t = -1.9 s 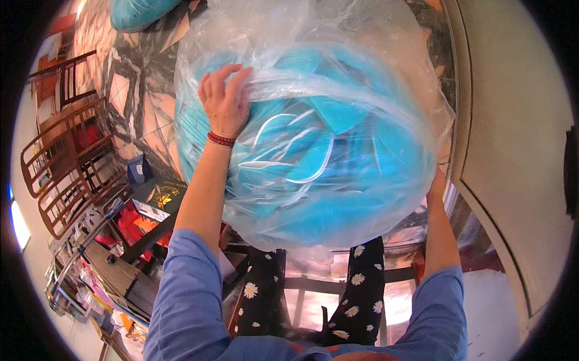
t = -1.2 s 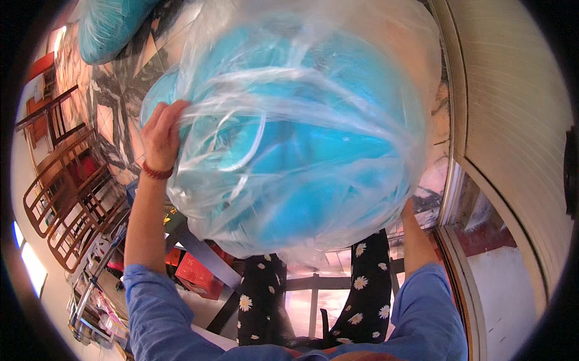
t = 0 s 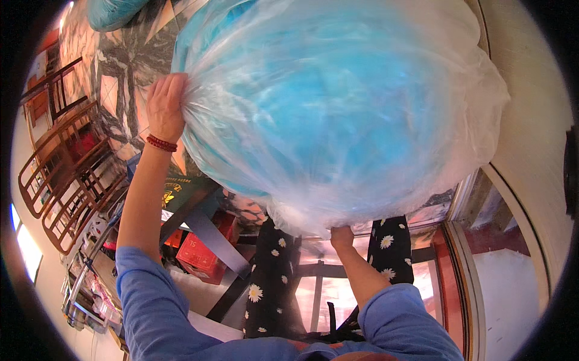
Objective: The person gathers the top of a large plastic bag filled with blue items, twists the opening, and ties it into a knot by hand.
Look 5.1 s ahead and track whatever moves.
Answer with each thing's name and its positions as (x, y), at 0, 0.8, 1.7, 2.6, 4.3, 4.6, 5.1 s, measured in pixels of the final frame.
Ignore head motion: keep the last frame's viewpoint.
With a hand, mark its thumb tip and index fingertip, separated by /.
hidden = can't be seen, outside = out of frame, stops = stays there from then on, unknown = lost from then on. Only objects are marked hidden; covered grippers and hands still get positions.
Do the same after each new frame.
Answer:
large plastic bag filled with blue pieces: (312, 104) (274, 86) (298, 88) (252, 120) (302, 190) (294, 190) (296, 193)
clear outer plastic bag: (348, 108) (313, 81) (346, 110) (382, 47) (385, 116) (487, 126) (496, 126)
left hand: (185, 89)/(183, 78) (199, 18)/(203, 30) (227, 23)/(225, 28) (244, 67)/(240, 65) (317, 121)/(321, 95) (320, 138)/(328, 103) (314, 144)/(328, 116)
right hand: (334, 231)/(336, 232) outside (303, 60)/(294, 44) outside (298, 4)/outside (416, 10)/outside (458, 8)/outside

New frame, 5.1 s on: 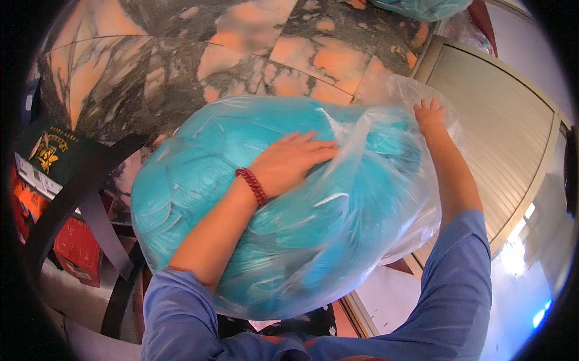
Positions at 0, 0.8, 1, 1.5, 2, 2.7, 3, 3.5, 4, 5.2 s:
large plastic bag filled with blue pieces: (280, 203) (295, 203) (293, 199) (260, 198) (275, 199) (277, 192) (287, 188) (280, 141) (268, 113) (308, 109)
clear outer plastic bag: (398, 180) (402, 194) (384, 179) (373, 124) (368, 117) (366, 138) (370, 146) (350, 140) (306, 99) (342, 123)
left hand: (314, 166)/(338, 152) (311, 159)/(339, 137) (331, 156)/(342, 114) (322, 230)/(330, 217) (309, 115)/(288, 97) (314, 115)/(293, 112) (333, 125)/(308, 115) (178, 35)/(180, 29) (120, 98)/(126, 83) (260, 232)/(247, 231)
right hand: (416, 108)/(418, 100) (431, 124)/(431, 127) (394, 90)/(398, 92) (308, 84)/(311, 87) (270, 88)/(276, 88) (400, 195)/(426, 173) (369, 227)/(377, 213) (290, 226)/(299, 220) (317, 211)/(320, 205) (375, 157)/(365, 157)

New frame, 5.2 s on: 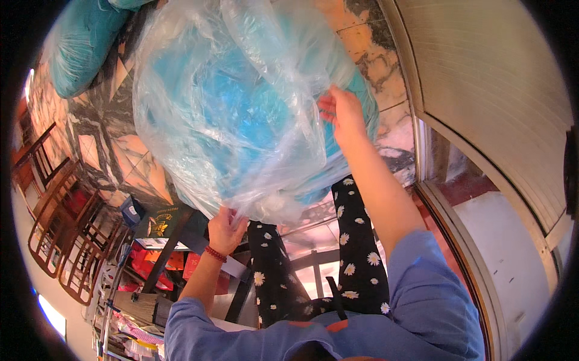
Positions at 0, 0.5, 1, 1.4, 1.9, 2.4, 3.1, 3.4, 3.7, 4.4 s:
large plastic bag filled with blue pieces: (253, 104) (253, 104) (253, 114) (257, 120) (261, 136) (297, 138) (214, 71) (184, 41) (188, 28) (210, 15)
clear outer plastic bag: (244, 104) (255, 91) (259, 100) (268, 108) (263, 124) (305, 148) outside outside (297, 1) (279, 0)
left hand: (247, 217)/(237, 219) (270, 224)/(264, 210) (321, 171)/(320, 157) (330, 195)/(333, 183) (302, 238)/(303, 237) (282, 203)/(289, 200) (135, 155)/(152, 136) (83, 47)/(99, 29) outside unknown
right hand: (330, 88)/(324, 96) (353, 56)/(342, 55) (362, 95)/(360, 94) (351, 129)/(349, 128) (360, 130)/(358, 130) (380, 154)/(379, 154) (347, 73)/(347, 75) outside outside (256, 58)/(260, 67)

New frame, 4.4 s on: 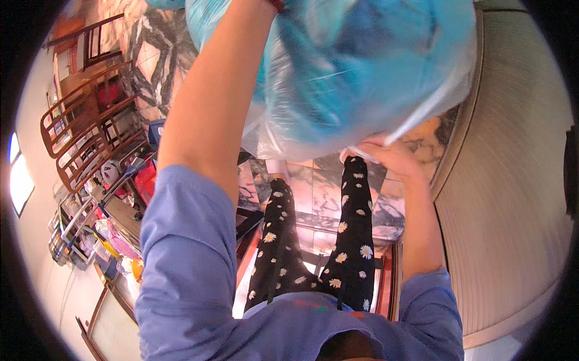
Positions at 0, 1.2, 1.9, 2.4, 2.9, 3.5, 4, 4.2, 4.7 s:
large plastic bag filled with blue pieces: (344, 63) (249, 26) (282, 45) (308, 54) (303, 51) (324, 84) (351, 85) (381, 82) (366, 87)
clear outer plastic bag: (398, 117) (204, 52) (251, 72) (289, 96) (287, 100) (293, 175) (334, 153) (387, 169) (377, 178)
left hand: outside (291, 113)/(292, 111) (326, 100)/(337, 95) (278, 98)/(284, 96) (264, 90)/(270, 86) (268, 174)/(274, 181) (271, 107)/(269, 108) (240, 47)/(249, 43) (370, 54)/(371, 31)
right hand: (360, 150)/(357, 152) (401, 72)/(404, 75) (405, 88)/(410, 89) (412, 104)/(416, 104) (437, 115)/(428, 127) (467, 212)/(464, 219) (452, 200)/(457, 199) (462, 205)/(467, 202) (423, 211)/(429, 206)

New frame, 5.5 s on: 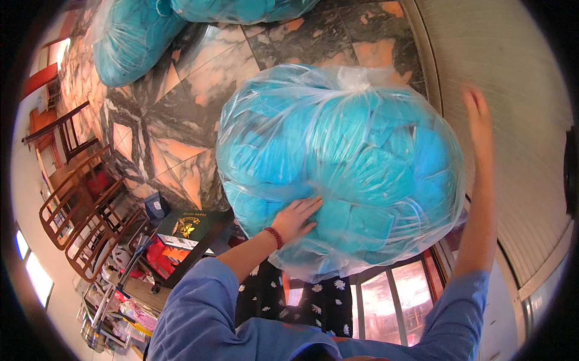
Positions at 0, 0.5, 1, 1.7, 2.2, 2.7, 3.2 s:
large plastic bag filled with blue pieces: (339, 167) (318, 184) (324, 182) (332, 183) (340, 185) (331, 185) (337, 166)
clear outer plastic bag: (371, 81) (371, 81) (375, 116) (356, 117) (349, 124) (329, 138) (338, 160)
left hand: (313, 224)/(321, 202) (268, 214)/(268, 212) (289, 104)/(290, 102) (331, 140)/(323, 139) (261, 140)/(262, 127) (245, 210)/(247, 196) (228, 213)/(230, 192)
right hand: (467, 94)/(464, 86) (332, 194)/(342, 173) (374, 209)/(376, 192) (393, 127)/(400, 109) (357, 162)/(355, 159) (384, 158)/(385, 157) (453, 186)/(454, 183)

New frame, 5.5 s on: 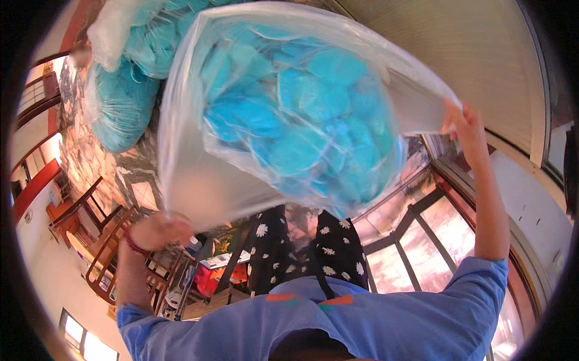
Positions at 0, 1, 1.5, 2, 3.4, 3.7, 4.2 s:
large plastic bag filled with blue pieces: (303, 117) (274, 96) (276, 101) (276, 101) (297, 127) (326, 151) (356, 179)
clear outer plastic bag: (271, 122) (265, 110) (285, 113) (258, 119) (286, 142) (327, 203) (369, 194)
left hand: (184, 219)/(184, 227) (300, 99)/(302, 68) (340, 125)/(345, 99) (354, 171)/(364, 161) (198, 189)/(204, 209) (168, 211)/(171, 232) (260, 92)/(244, 96)
right hand: (445, 99)/(443, 113) (406, 92)/(410, 91) (414, 105)/(416, 99) (368, 157)/(374, 126) (429, 181)/(422, 175) (450, 238)/(438, 244) (398, 268)/(396, 268)

